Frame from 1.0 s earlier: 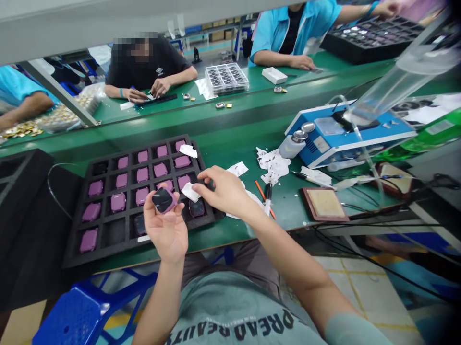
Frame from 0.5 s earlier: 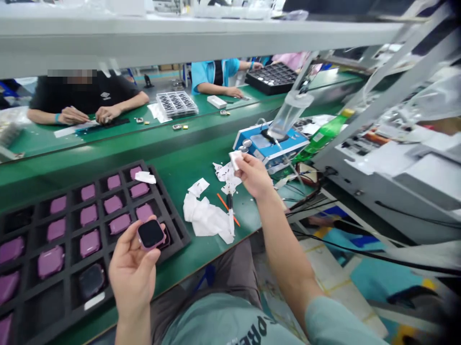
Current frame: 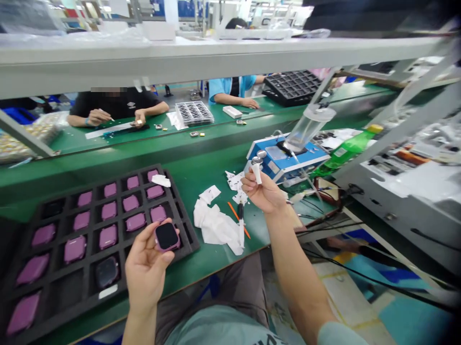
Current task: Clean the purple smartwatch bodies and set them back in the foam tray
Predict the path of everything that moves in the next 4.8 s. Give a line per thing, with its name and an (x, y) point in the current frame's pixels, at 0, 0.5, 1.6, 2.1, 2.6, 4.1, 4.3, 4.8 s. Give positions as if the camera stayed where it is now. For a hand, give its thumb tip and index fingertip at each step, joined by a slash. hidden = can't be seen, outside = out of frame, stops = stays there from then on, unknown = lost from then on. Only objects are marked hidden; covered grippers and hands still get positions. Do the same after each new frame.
purple smartwatch body: (167, 237) (167, 237) (179, 244) (182, 248) (180, 245) (183, 248) (182, 251) (180, 247)
small folded white wipe: (256, 173) (260, 157) (245, 170) (184, 244) (183, 260) (192, 228) (181, 239) (177, 236)
left hand: (171, 248)/(155, 224) (174, 247)/(158, 223) (190, 260)/(173, 231) (193, 264)/(180, 232) (193, 266)/(181, 232) (197, 268)/(180, 233) (195, 268)/(180, 233) (194, 265)/(178, 232)
right hand: (253, 170)/(251, 175) (262, 156)/(260, 158) (239, 172)/(242, 176) (181, 241)/(176, 251) (180, 244)/(178, 256) (190, 227)/(190, 232) (182, 238)/(182, 244) (180, 238)/(178, 244)

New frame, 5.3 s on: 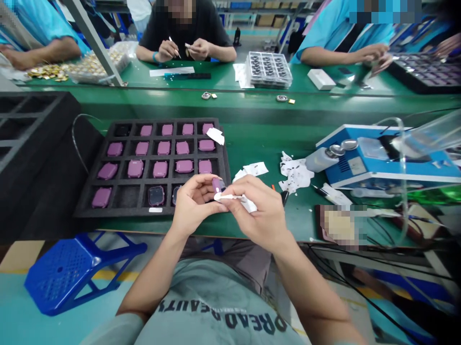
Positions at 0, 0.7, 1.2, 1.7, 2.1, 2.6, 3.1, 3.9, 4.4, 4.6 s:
small folded white wipe: (227, 197) (230, 196) (228, 193) (235, 200) (231, 200) (233, 189) (238, 186) (235, 171) (229, 168) (243, 170)
left hand: (231, 213)/(216, 181) (223, 206)/(205, 178) (235, 213)/(216, 183) (235, 214)/(215, 185) (231, 215)/(211, 185) (211, 194)/(211, 173) (222, 202)/(214, 175) (229, 207)/(222, 177) (225, 203)/(222, 174) (223, 201)/(221, 174)
right hand: (225, 194)/(220, 199) (227, 193)/(224, 198) (228, 198)/(230, 204) (229, 197)/(231, 203) (226, 198)/(227, 203) (232, 187)/(231, 190) (234, 186)/(234, 188) (236, 169)/(235, 175) (228, 169)/(226, 175) (239, 169)/(237, 173)

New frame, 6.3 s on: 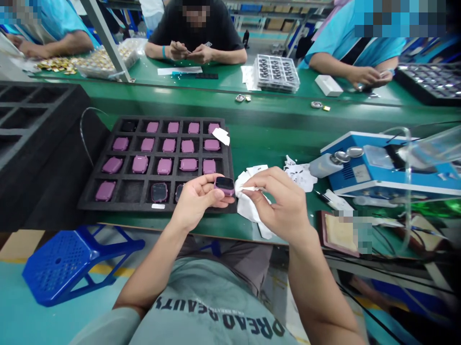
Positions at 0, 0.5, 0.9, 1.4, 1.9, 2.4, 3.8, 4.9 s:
purple smartwatch body: (225, 187) (224, 190) (219, 192) (221, 190) (223, 191) (225, 188) (227, 191) (239, 203)
small folded white wipe: (245, 190) (236, 196) (242, 189) (234, 190) (237, 190) (240, 191) (248, 173) (244, 194)
left hand: (228, 192)/(223, 179) (232, 197)/(225, 183) (220, 192)/(223, 182) (222, 189)/(223, 181) (225, 191)/(225, 183) (225, 189)/(225, 181) (234, 208)/(228, 176) (241, 215)/(241, 190)
right hand: (245, 188)/(244, 193) (235, 194)/(234, 199) (241, 187)/(240, 191) (236, 190)/(229, 190) (238, 186)/(230, 190) (238, 187)/(228, 191) (248, 168)/(241, 172) (245, 189)/(238, 194)

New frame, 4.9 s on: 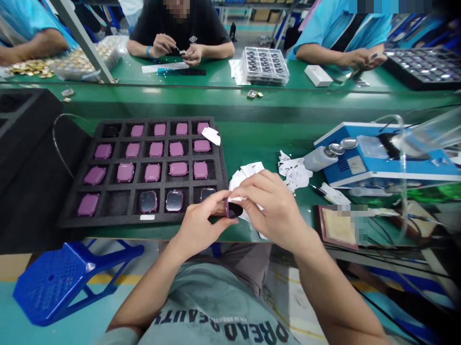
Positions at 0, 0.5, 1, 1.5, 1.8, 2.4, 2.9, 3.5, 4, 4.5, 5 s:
purple smartwatch body: (233, 208) (232, 208) (229, 204) (227, 201) (228, 208) (227, 207) (227, 203) (231, 201) (230, 202) (230, 202) (225, 202)
small folded white wipe: (237, 199) (235, 196) (245, 202) (266, 198) (258, 187) (242, 186) (235, 201) (232, 212) (253, 197) (244, 186) (228, 193)
left hand: (236, 221)/(234, 194) (238, 223)/(234, 195) (239, 224)/(227, 194) (238, 222)/(223, 188) (238, 234)/(226, 197) (236, 230)/(224, 194) (238, 223)/(225, 190) (238, 223)/(232, 193) (240, 223)/(230, 190) (238, 220)/(229, 191) (233, 214)/(227, 191)
right hand: (237, 194)/(231, 200) (237, 194)/(230, 199) (246, 199)/(243, 203) (271, 189)/(264, 192) (260, 182)/(259, 183) (251, 180)/(246, 185) (237, 204)/(234, 205) (234, 204)/(229, 210) (251, 197)/(249, 202) (242, 185)/(241, 191) (227, 192)/(225, 198)

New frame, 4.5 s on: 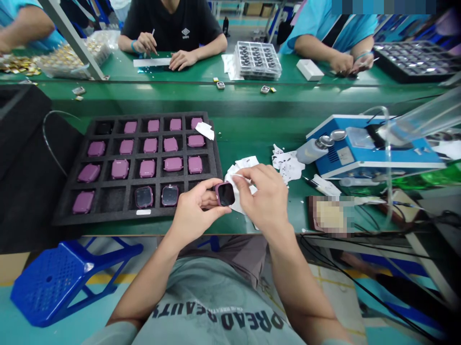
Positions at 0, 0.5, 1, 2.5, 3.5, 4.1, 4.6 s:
small folded white wipe: (238, 178) (222, 185) (252, 184) (250, 174) (224, 182) (246, 181) (223, 195)
left hand: (233, 211)/(224, 185) (228, 206)/(222, 184) (234, 207)/(216, 181) (233, 207)/(219, 180) (230, 206)/(217, 182) (232, 207)/(217, 178) (234, 209)/(223, 182)
right hand: (236, 178)/(235, 184) (222, 185)/(219, 191) (250, 185)/(248, 189) (245, 175)/(245, 181) (224, 180)/(223, 186) (244, 180)/(242, 185) (225, 190)/(221, 198)

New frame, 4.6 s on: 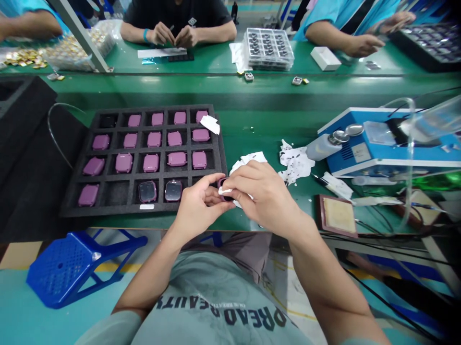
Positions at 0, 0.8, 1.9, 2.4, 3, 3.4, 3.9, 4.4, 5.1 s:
small folded white wipe: (226, 192) (262, 188) (236, 190) (244, 189) (253, 183) (245, 182) (251, 186) (227, 163) (251, 157)
left hand: (238, 206)/(227, 178) (238, 206)/(224, 178) (236, 205)/(218, 180) (236, 203)/(217, 177) (235, 202)/(216, 177) (235, 202)/(216, 178) (236, 202)/(217, 178) (234, 205)/(221, 180) (232, 199)/(217, 176)
right hand: (228, 186)/(224, 195) (259, 188)/(258, 192) (238, 188)/(236, 192) (243, 188)/(241, 192) (248, 182)/(247, 186) (243, 182)/(240, 186) (250, 184)/(249, 189) (228, 159)/(226, 164) (248, 149)/(248, 158)

